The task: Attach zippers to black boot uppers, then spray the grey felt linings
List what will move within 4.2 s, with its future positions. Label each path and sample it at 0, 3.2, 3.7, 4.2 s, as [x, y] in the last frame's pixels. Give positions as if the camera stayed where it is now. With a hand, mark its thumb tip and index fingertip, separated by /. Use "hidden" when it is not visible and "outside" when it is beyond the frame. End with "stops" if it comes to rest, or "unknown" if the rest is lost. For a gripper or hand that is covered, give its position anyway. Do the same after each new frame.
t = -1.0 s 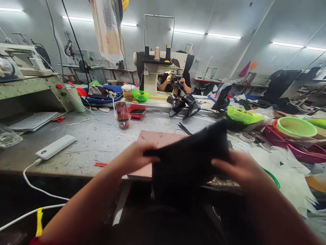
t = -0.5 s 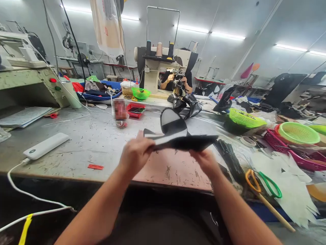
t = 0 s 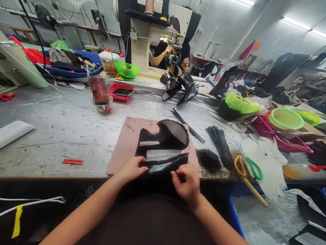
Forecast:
black glossy boot upper: [163, 150] [162, 159] [165, 157] [165, 157]
left hand: [147, 167]/[146, 165] [153, 187]/[155, 171] [156, 188]/[158, 171] [160, 182]/[162, 170]
right hand: [172, 171]/[175, 172] [157, 158]/[159, 157] unknown

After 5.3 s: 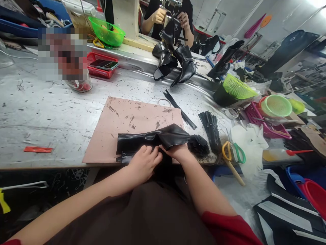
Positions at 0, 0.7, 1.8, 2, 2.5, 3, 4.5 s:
thin white and yellow marking pen: hidden hidden [178, 126] [182, 126] [186, 145] [150, 152] [147, 154]
left hand: [155, 171]/[161, 153] [160, 171]/[161, 154] [151, 156]/[159, 150] [154, 160]/[160, 151] [134, 173]/[139, 163] [137, 174]/[140, 164] [136, 175]/[141, 164]
right hand: [158, 149]/[158, 135] [167, 140]/[166, 131] [178, 125]/[184, 124] [184, 119]/[186, 122] [187, 145]/[185, 147] [144, 149]/[143, 155] [143, 151]/[143, 157]

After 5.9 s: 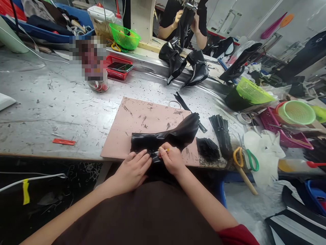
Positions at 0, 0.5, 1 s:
thin white and yellow marking pen: [163, 151] [163, 152] [201, 160]
left hand: [148, 172]/[151, 160] [148, 172]/[152, 160] [142, 163]/[143, 152]
right hand: [160, 148]/[159, 153] [160, 148]/[159, 153] [199, 147]/[192, 156]

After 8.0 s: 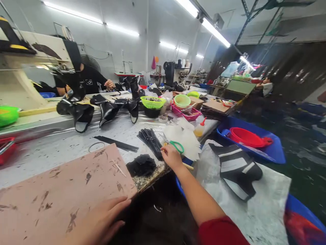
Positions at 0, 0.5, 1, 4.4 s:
left hand: [119, 221]/[129, 202] [139, 181]/[148, 174] [142, 148]/[147, 145] outside
right hand: [162, 151]/[160, 150] [149, 142]/[150, 141] [149, 140]/[149, 140] outside

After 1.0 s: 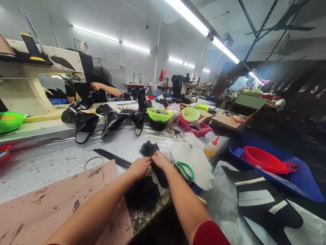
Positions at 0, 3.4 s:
left hand: [147, 168]/[153, 163] outside
right hand: [155, 158]/[155, 159] outside

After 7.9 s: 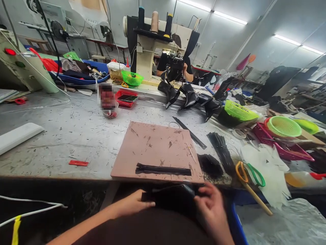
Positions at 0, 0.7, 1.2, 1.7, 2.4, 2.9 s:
black boot upper with grey strips: [171, 199] [151, 186] [148, 182] [149, 182] [160, 182] [163, 182]
left hand: [156, 205]/[153, 209] [142, 182]/[146, 180] [135, 183]/[142, 179] [138, 179]/[144, 178] [151, 186]/[152, 172] [158, 185]/[158, 174]
right hand: [198, 197]/[203, 184] [153, 175]/[156, 181] [153, 174]/[155, 178] [153, 173]/[156, 178] [165, 171]/[169, 175] [165, 169]/[167, 173]

